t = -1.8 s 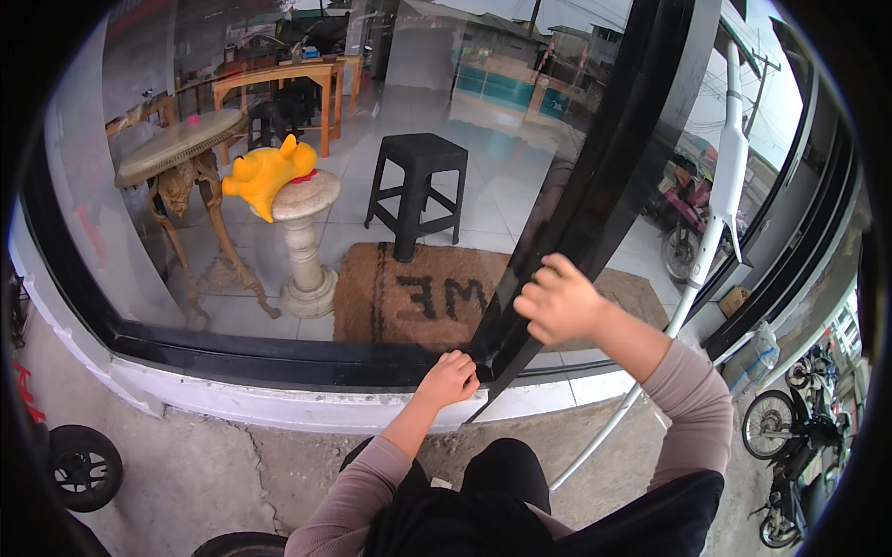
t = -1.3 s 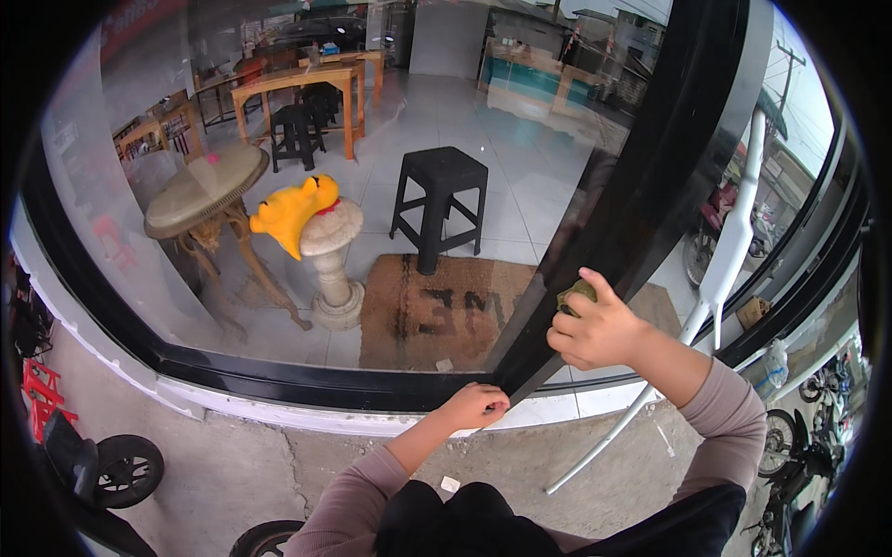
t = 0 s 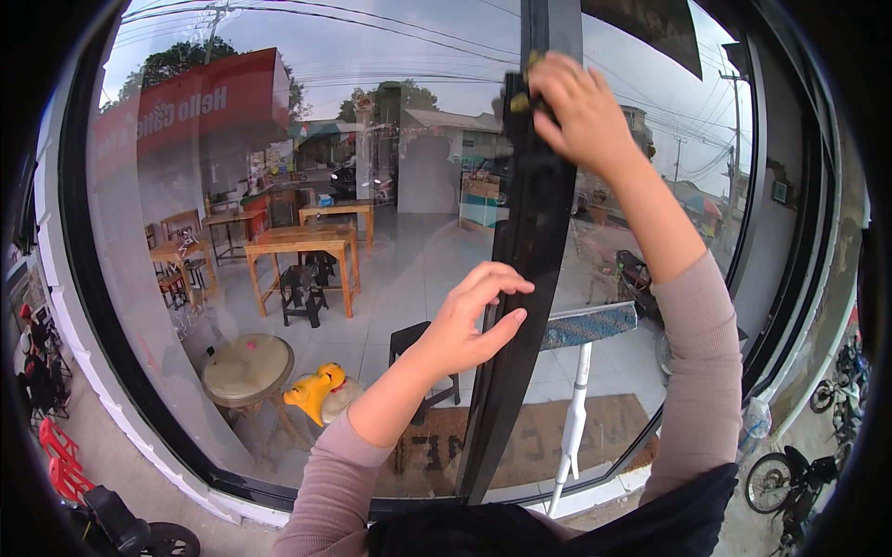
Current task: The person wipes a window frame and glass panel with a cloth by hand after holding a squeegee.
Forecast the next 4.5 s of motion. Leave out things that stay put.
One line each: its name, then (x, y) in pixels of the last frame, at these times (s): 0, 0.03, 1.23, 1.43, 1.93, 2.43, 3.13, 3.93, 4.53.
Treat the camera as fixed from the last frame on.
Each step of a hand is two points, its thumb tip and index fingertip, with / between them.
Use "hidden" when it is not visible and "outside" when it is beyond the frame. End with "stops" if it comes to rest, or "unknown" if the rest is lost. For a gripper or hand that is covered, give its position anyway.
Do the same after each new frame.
olive green and black cloth: (527, 86) (521, 70) (128, 240) (73, 244) (108, 341) (145, 402) (82, 270) (326, 526) outside
left hand: (516, 316)/(526, 292) (519, 303)/(528, 276) (147, 253)/(125, 237) (85, 254)/(73, 238) (74, 207)/(74, 196) (146, 407)/(143, 396) (86, 281)/(77, 265) (326, 520)/(328, 514) outside/(581, 548)
right hand: (540, 116)/(536, 90) (537, 81)/(536, 56) (297, 304)/(340, 218) (273, 305)/(295, 249) (241, 313)/(241, 281) (282, 327)/(267, 307) (281, 336)/(268, 312) (280, 404)/(273, 393) outside/(590, 542)

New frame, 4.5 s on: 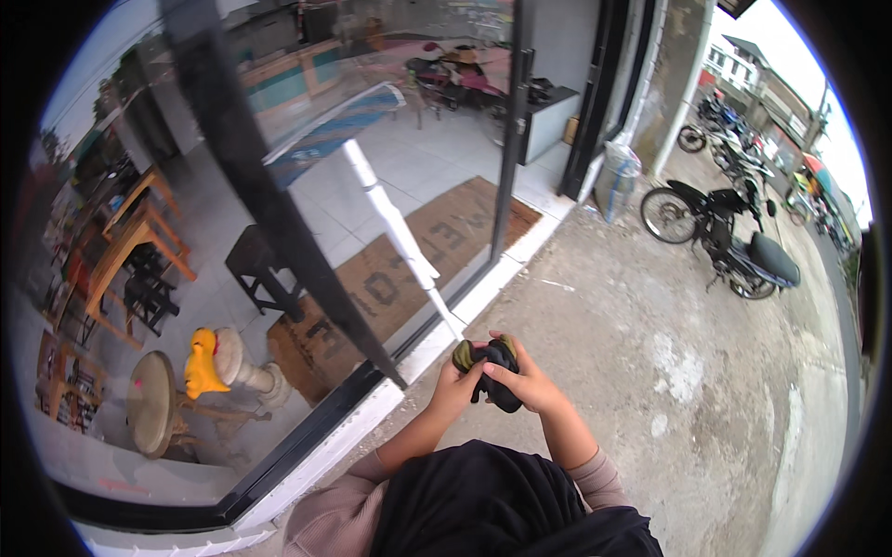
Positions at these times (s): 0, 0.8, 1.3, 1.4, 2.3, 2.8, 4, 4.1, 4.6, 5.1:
olive green and black cloth: (491, 369) (630, 210) (579, 135) (574, 122) (457, 62) (389, 73) (205, 150) (194, 162) (151, 201) (138, 227)
left hand: (485, 362)/(486, 347) (513, 175)/(496, 164) (565, 150)/(563, 144) (572, 134)/(567, 127) (460, 59)/(445, 65) (388, 73)/(378, 79) (208, 150)/(204, 158) (197, 164)/(194, 171) (148, 202)/(149, 208) (139, 229)/(139, 237)
right hand: (488, 365)/(490, 338) (627, 205)/(626, 195) (575, 136)/(570, 126) (574, 122)/(567, 113) (460, 60)/(451, 55) (396, 67)/(379, 67) (208, 141)/(197, 146) (196, 153)/(185, 156) (156, 192)/(148, 195) (135, 216)/(132, 221)

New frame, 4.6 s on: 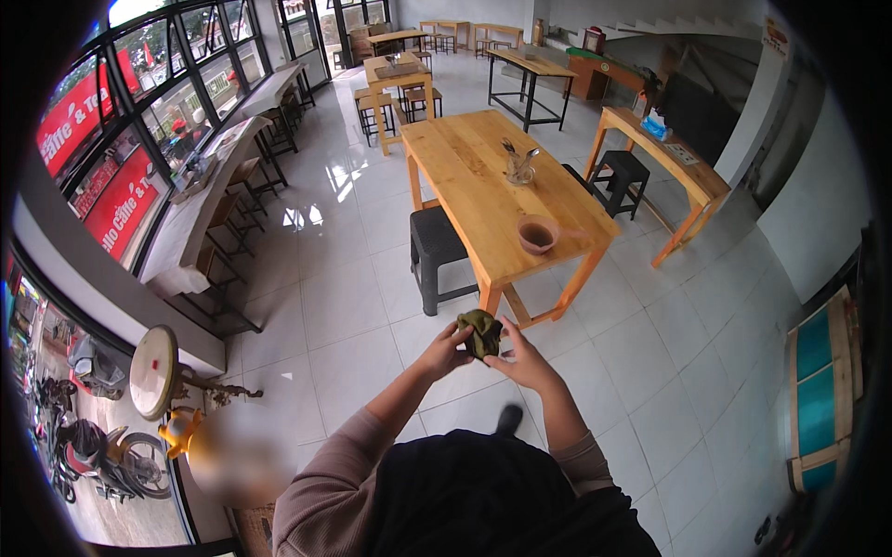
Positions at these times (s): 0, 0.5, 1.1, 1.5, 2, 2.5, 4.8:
olive green and black cloth: (479, 334) (500, 248) (503, 240) (503, 240) hidden hidden hidden
left hand: (470, 327)/(473, 320) (501, 250)/(491, 250) (428, 260)/(420, 259) (408, 462)/(392, 453) outside unknown
right hand: (488, 361)/(504, 316) (512, 239)/(509, 228) (416, 226)/(402, 225) (388, 457)/(369, 462) outside unknown

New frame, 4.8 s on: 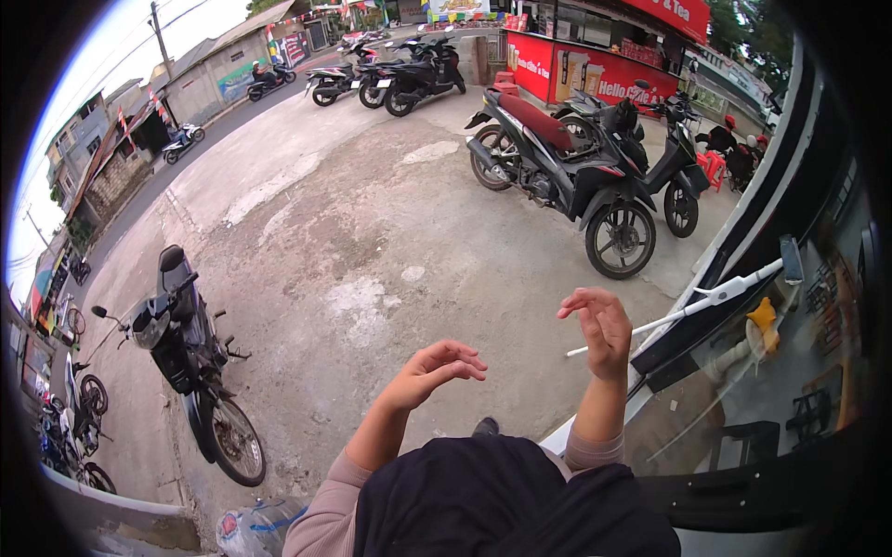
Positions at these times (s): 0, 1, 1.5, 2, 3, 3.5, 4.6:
white long-handled squeegee with blue-grey pad: (725, 292) (725, 292) (727, 311) (729, 236) (670, 149) (705, 155) (715, 156)
left hand: (459, 368)/(472, 357) (655, 228)/(663, 228) (720, 270)/(726, 272) (710, 228)/(715, 228) (645, 125)/(649, 127) (686, 142)/(689, 146) (709, 158)/(715, 161)
right hand: (579, 313)/(576, 296) (692, 274)/(705, 278) (717, 303)/(722, 312) (714, 237)/(720, 236) (674, 154)/(665, 147) (709, 157)/(699, 154) (718, 158)/(709, 151)

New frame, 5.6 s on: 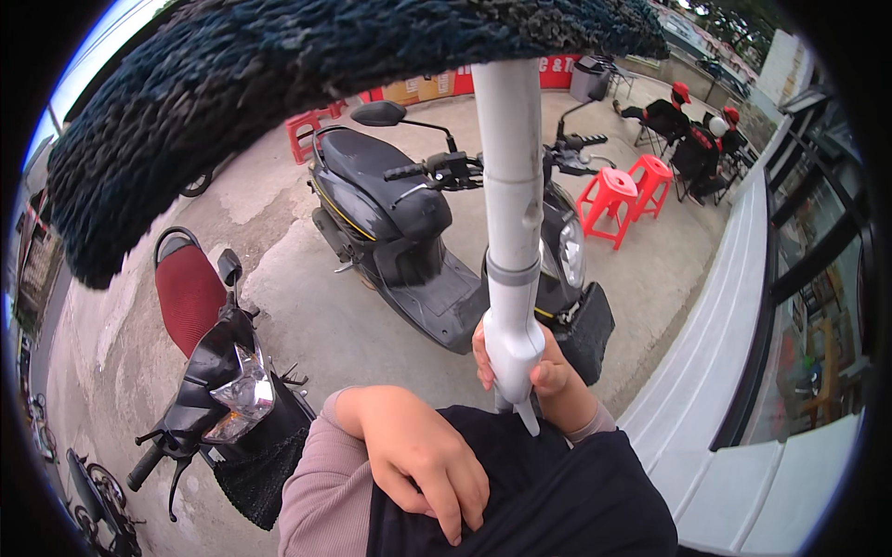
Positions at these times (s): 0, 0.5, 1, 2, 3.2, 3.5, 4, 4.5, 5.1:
white long-handled squeegee with blue-grey pad: (513, 351) (373, 234) (314, 173) (259, 104) (215, 107) (235, 90) (295, 62) (349, 49) (477, 42)
left hand: (445, 516)/(466, 530) (370, 328)/(384, 324) (294, 241)/(304, 239) (235, 145)/(239, 152) (184, 141)/(188, 142) (195, 118)/(199, 117) (246, 76)/(247, 77) (324, 72)/(325, 74) (452, 86)/(458, 88)
right hand: (536, 376)/(475, 330) (393, 248)/(346, 242) (327, 172)/(297, 185) (263, 105)/(249, 111) (214, 108)/(212, 110) (233, 94)/(233, 89) (289, 65)/(297, 60) (341, 50)/(356, 49) (458, 24)/(468, 25)

